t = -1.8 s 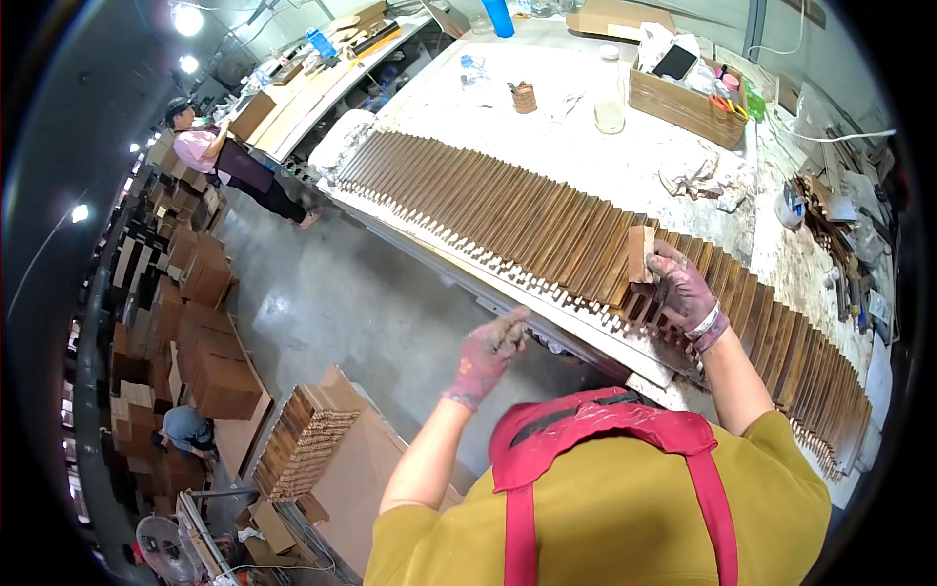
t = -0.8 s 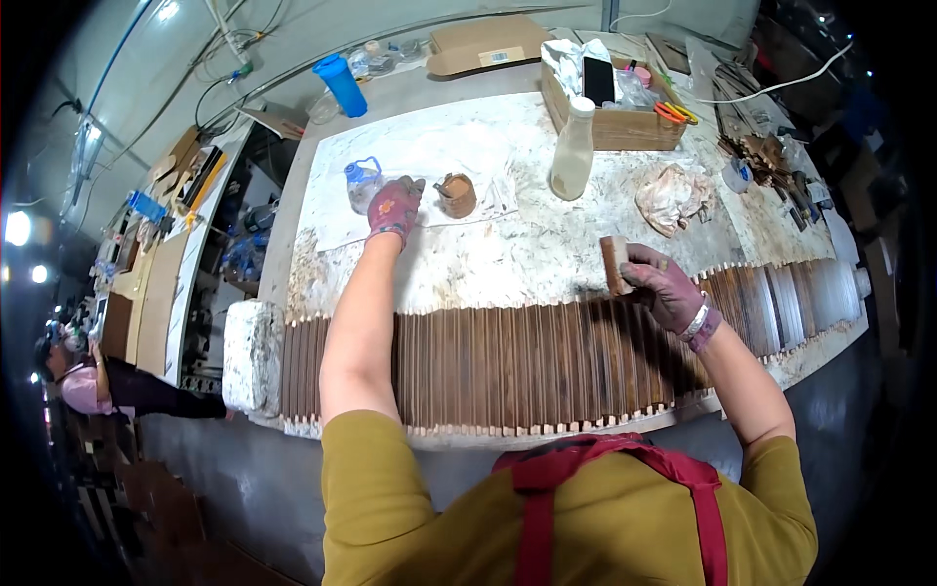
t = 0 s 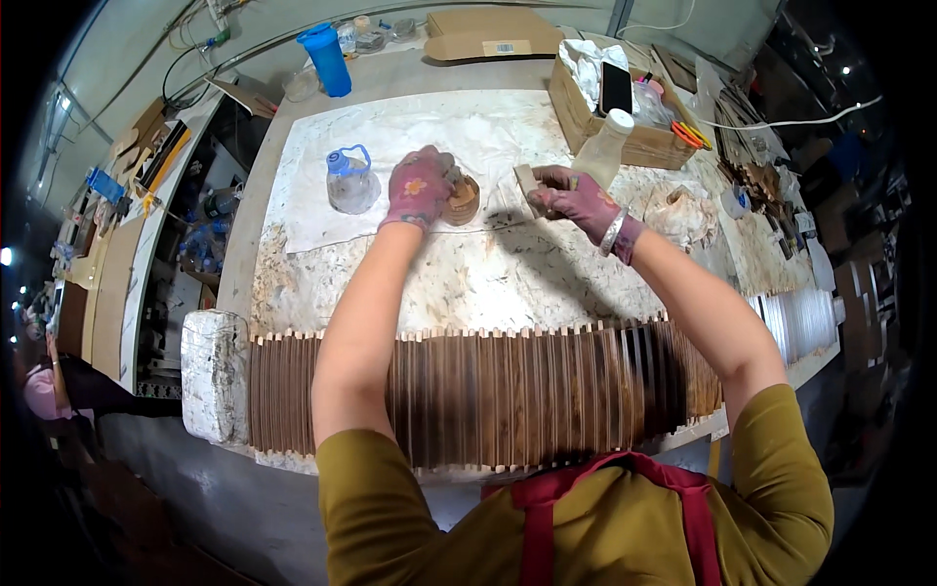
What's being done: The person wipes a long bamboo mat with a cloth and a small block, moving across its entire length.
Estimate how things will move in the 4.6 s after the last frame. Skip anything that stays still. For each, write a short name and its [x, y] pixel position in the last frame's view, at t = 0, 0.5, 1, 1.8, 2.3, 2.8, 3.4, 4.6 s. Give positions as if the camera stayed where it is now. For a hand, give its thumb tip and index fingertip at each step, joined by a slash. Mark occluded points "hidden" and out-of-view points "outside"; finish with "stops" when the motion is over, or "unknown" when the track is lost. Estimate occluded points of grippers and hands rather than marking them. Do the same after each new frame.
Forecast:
small rectangular sponge block: [529, 190] [460, 163] [454, 169] [469, 154] [464, 156] [464, 163] [486, 180] [475, 182]
thin flat applicator stick: [455, 185] [434, 163] [429, 157] [454, 174] [459, 182] [456, 182] [432, 175] [456, 190]
left hand: [447, 180]/[447, 171] [417, 158]/[416, 151] [417, 157]/[421, 156] [443, 177]/[432, 158] [444, 181]/[440, 166] [445, 175]/[440, 164] [404, 175]/[405, 177] [419, 205]/[428, 200]
right hand: [530, 194]/[530, 181] [480, 177]/[465, 151] [476, 183]/[460, 155] [463, 159]/[473, 152] [462, 161]/[466, 149] [464, 170]/[469, 158] [496, 173]/[486, 180] [493, 171]/[474, 181]

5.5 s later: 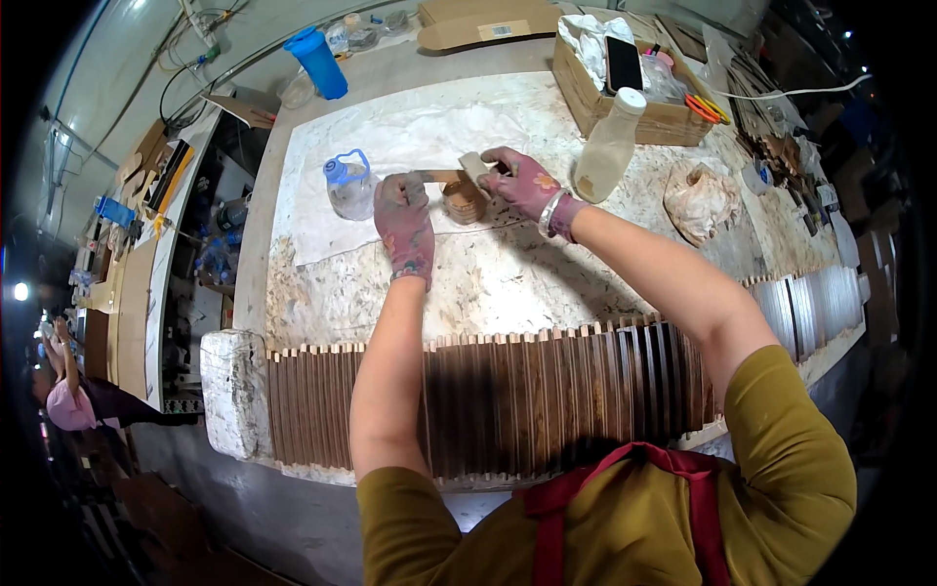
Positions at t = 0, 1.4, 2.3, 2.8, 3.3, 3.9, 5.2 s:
small rectangular sponge block: [476, 171] [474, 148] [473, 160] [475, 179] [485, 157] [546, 201] [465, 137]
thin flat applicator stick: [436, 176] [459, 180] [462, 181] [460, 181] [457, 181] hidden [469, 181]
left hand: [418, 186]/[414, 184] [442, 187]/[438, 173] [447, 192]/[442, 174] [448, 189]/[441, 171] [444, 189]/[444, 179] [450, 196]/[446, 181] [450, 201]/[448, 179]
right hand: [481, 177]/[481, 161] [484, 144]/[476, 142] [480, 161]/[474, 154] [479, 179]/[477, 171] [499, 150]/[484, 152] [569, 197]/[548, 201] [473, 137]/[466, 135]

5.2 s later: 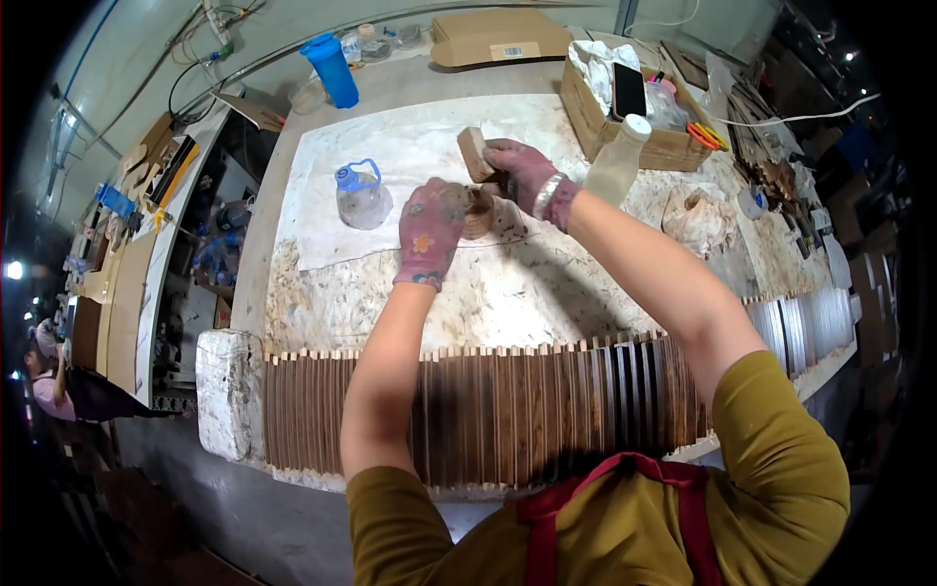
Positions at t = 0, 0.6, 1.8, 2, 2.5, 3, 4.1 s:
small rectangular sponge block: [474, 154] [638, 288] [812, 438] [824, 411] [824, 306] [800, 312] [815, 299]
left hand: [456, 215]/[455, 194] [491, 245]/[512, 226] [785, 415]/[801, 392] [795, 411]/[801, 396] [795, 395]/[791, 387] [790, 386]/[784, 384] [800, 382]/[794, 376]
right hand: [482, 154]/[475, 152] [660, 286]/[640, 282] [820, 443]/[812, 432] [830, 417]/[824, 404] [827, 313]/[822, 295] [803, 320]/[797, 312] [817, 308]/[808, 299]

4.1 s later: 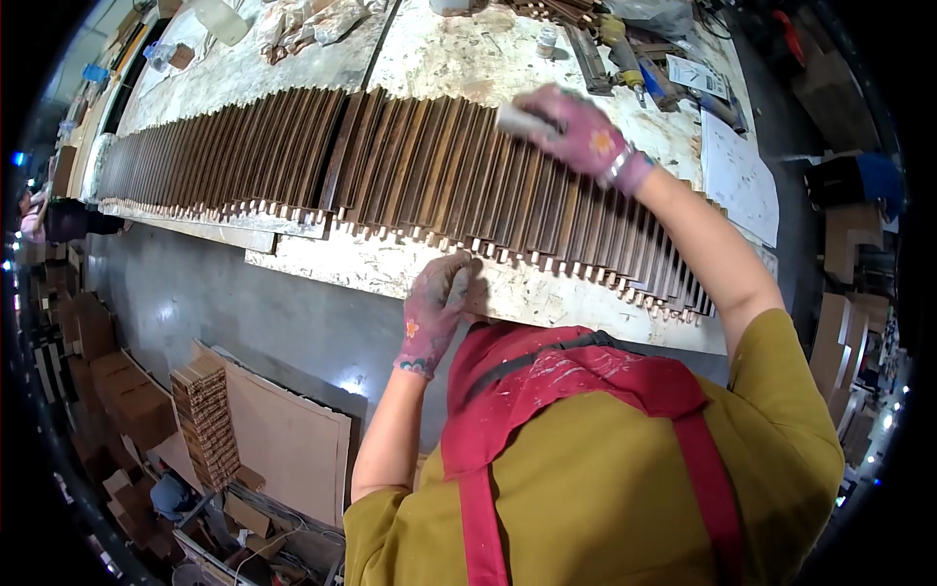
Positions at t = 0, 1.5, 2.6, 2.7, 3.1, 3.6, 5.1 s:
small rectangular sponge block: [523, 123] [518, 268] [551, 185] [555, 204] [544, 241] [571, 148] [587, 201]
left hand: [465, 274]/[464, 258] [486, 288]/[489, 260] [517, 274]/[519, 263] [519, 275]/[521, 264] [514, 277]/[517, 264] [531, 277]/[533, 268] [548, 283]/[550, 273]
right hand: [515, 138]/[509, 122] [526, 256]/[509, 235] [560, 189]/[544, 173] [562, 194]/[543, 175] [553, 238]/[539, 215] [575, 166]/[559, 139] [601, 195]/[584, 175]

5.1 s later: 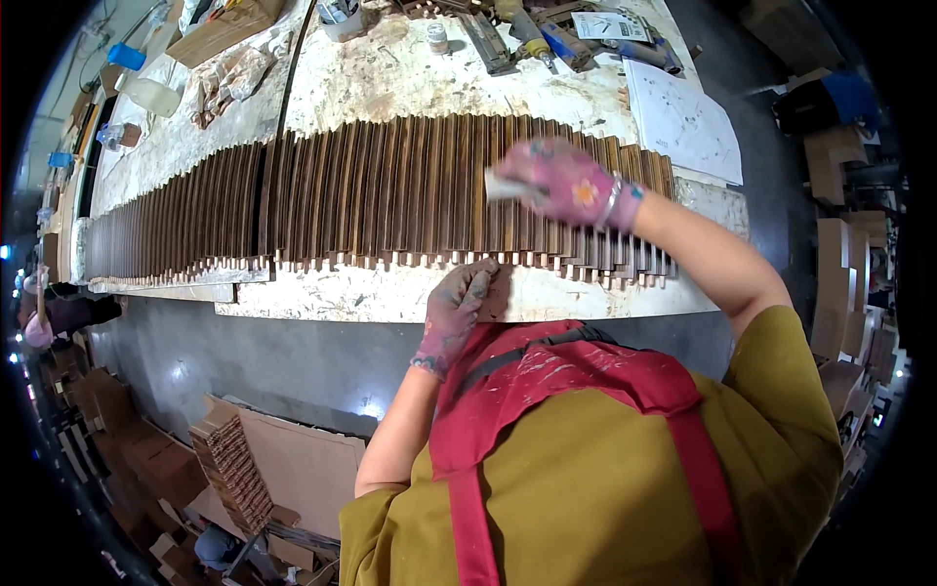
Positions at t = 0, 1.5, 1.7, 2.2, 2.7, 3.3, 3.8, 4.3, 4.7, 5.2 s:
small rectangular sponge block: [507, 186] [526, 218] [518, 168] [537, 153] [535, 257] [536, 138] [541, 249] [545, 272] [551, 270] [554, 113]
left hand: [486, 277]/[490, 266] [503, 279]/[507, 267] [501, 278]/[503, 266] [511, 286]/[516, 271] [499, 277]/[503, 267] [513, 281]/[517, 273] [524, 273]/[525, 267] [520, 276]/[521, 268] [519, 283]/[522, 267] [535, 281]/[535, 273]
right hand: [521, 176]/[498, 160] [533, 209]/[509, 187] [529, 187]/[511, 168] [546, 173]/[531, 145] [556, 260]/[526, 238] [540, 156]/[529, 131] [549, 240]/[531, 215] [558, 258]/[530, 235] [563, 261]/[537, 231] [551, 133]/[537, 112]

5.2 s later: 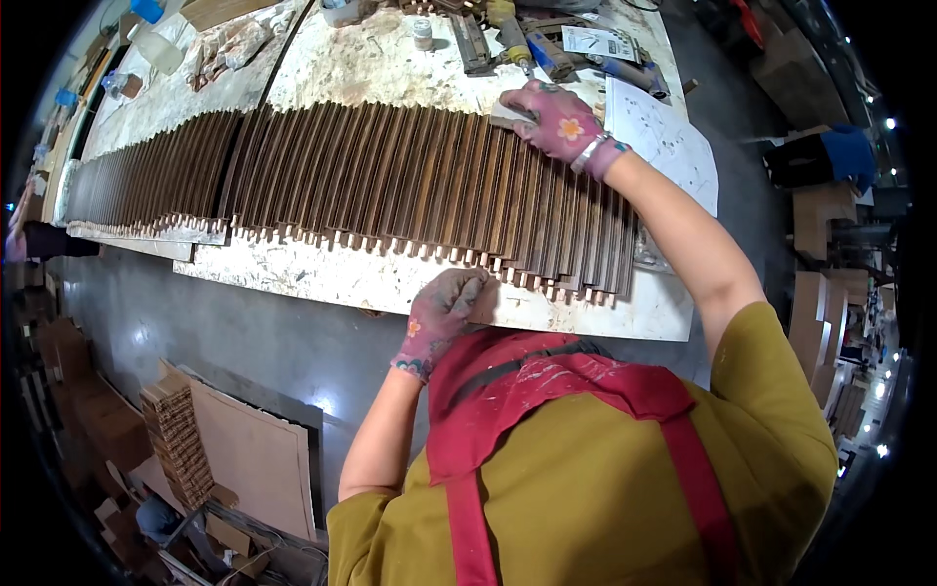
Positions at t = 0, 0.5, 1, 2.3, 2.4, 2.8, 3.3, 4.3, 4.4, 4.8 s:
small rectangular sponge block: [511, 117] [492, 167] [507, 174] [516, 168] [520, 193] [515, 271] [533, 261] [545, 218] [568, 154] [545, 222]
left hand: [473, 283]/[476, 276] [474, 284]/[477, 271] [483, 283]/[481, 277] [481, 295]/[483, 277] [483, 289]/[483, 277] [486, 283]/[486, 274] [498, 293]/[492, 282] [499, 302]/[503, 287] stops
right hand: [505, 136]/[495, 115] [496, 184]/[487, 161] [509, 184]/[502, 161] [524, 177]/[513, 162] [524, 181]/[509, 164] [524, 262]/[509, 240] [541, 251]/[523, 229] [556, 228]/[540, 209] [564, 175]/[549, 154] [554, 250]/[537, 225]

